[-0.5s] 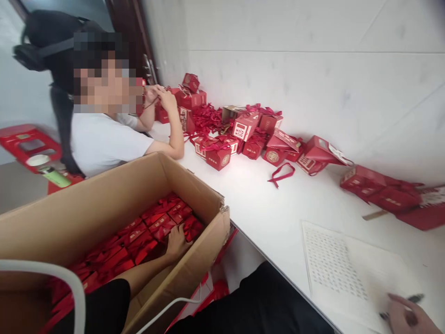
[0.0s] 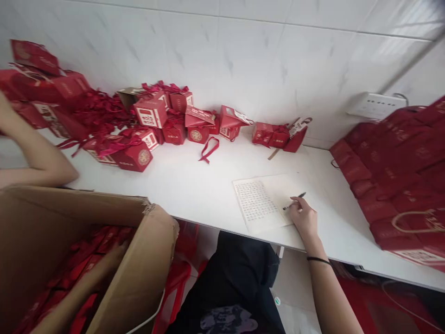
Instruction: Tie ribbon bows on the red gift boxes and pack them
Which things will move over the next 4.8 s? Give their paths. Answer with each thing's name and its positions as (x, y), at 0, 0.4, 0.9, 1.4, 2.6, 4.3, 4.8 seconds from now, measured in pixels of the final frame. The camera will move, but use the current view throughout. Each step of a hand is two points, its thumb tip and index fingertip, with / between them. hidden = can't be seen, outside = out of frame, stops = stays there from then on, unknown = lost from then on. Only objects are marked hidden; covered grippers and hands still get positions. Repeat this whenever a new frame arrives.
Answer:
black and clear pen: (294, 201) (311, 209) (309, 208) (298, 209) (286, 206) stops
right hand: (294, 204)/(290, 199) (304, 200)/(308, 206) (295, 199)/(297, 198) (283, 206)/(287, 205) (271, 211)/(277, 222) (293, 199)/(290, 197) unknown

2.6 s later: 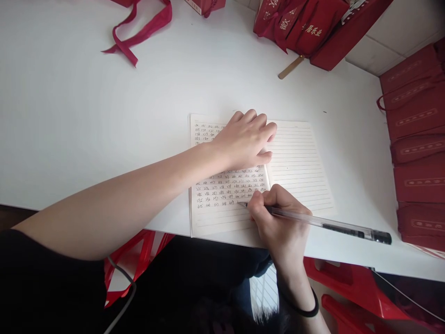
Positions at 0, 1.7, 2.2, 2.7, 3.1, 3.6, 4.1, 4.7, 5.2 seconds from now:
red gift box with ribbon bow and gold emblem: outside outside outside outside (74, 66) (192, 182) (187, 189) (200, 192) (208, 189)
left hand: (269, 154)/(271, 144) (173, 50)/(173, 13) unknown
right hand: (257, 194)/(265, 219) (304, 169)/(295, 161) unknown

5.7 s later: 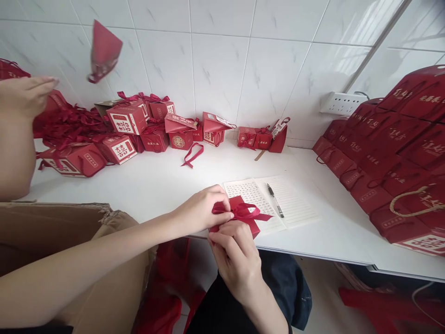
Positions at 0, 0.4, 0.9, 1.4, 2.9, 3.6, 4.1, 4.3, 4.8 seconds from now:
red gift box with ribbon bow and gold emblem: (238, 217) (238, 218) (237, 222) (234, 227) (235, 230) (233, 224) stops
left hand: (232, 215)/(227, 216) (233, 214)/(229, 217) (236, 215)/(231, 218) (234, 215)/(230, 216) (235, 213)/(231, 216) (237, 212)/(233, 214) (224, 207)/(213, 211) (229, 208)/(219, 216) (220, 201)/(212, 215)
right hand: (218, 237)/(209, 238) (222, 242)/(211, 247) (226, 258)/(217, 263) (258, 209)/(270, 232) (225, 252)/(214, 256) (243, 275)/(232, 246) (239, 204)/(245, 213) (247, 205)/(252, 220) (255, 204)/(257, 225)

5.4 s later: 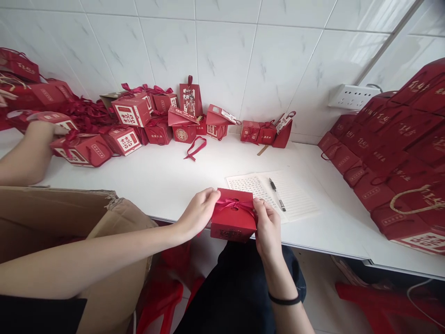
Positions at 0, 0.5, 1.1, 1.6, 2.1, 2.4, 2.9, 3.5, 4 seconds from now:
red gift box with ribbon bow and gold emblem: (234, 214) (235, 214) (245, 209) (246, 216) (245, 215) (248, 216) (254, 212) (249, 213) (252, 218)
black and clear pen: (277, 194) (277, 194) (284, 178) (274, 184) stops
left hand: (219, 190)/(210, 204) (225, 192)/(217, 202) (230, 242)/(235, 249) (234, 275)/(234, 286) (232, 275)/(226, 297) (228, 256)/(231, 278) (226, 197)/(226, 172) (234, 220)/(235, 227) (236, 257)/(255, 260)
right hand: (256, 196)/(254, 212) (241, 229)/(255, 194) (235, 229)/(275, 203) (239, 238)/(279, 215) (244, 235)/(280, 215) (242, 237)/(284, 216) (243, 234)/(286, 206) (239, 234)/(277, 207) (249, 239)/(288, 219)

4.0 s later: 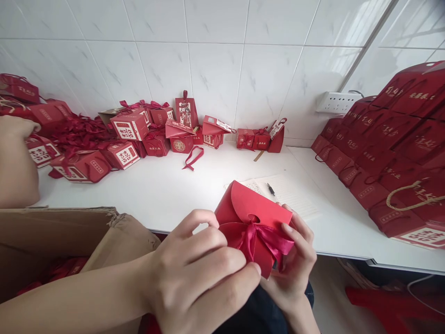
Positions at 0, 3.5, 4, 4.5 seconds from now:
black and clear pen: (272, 191) hidden (301, 196) (282, 212)

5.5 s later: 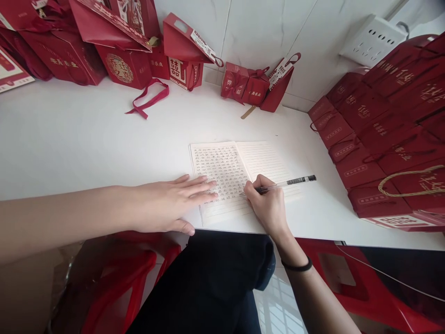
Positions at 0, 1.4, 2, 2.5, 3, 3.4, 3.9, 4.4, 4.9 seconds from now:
red gift box with ribbon bow and white label: outside outside outside outside outside outside (158, 167) (174, 195) (164, 186)
black and clear pen: (280, 185) (277, 195) (263, 158) (260, 152) (259, 147) (262, 147) (269, 154) (273, 163) (273, 163)
right hand: (248, 184)/(258, 198) (271, 174)/(267, 167) (275, 153)/(268, 154) (267, 152)/(262, 153) (266, 149)/(260, 153) (266, 149)/(260, 152) (272, 156)/(265, 155) (223, 178)/(214, 174) (113, 283)/(102, 244)

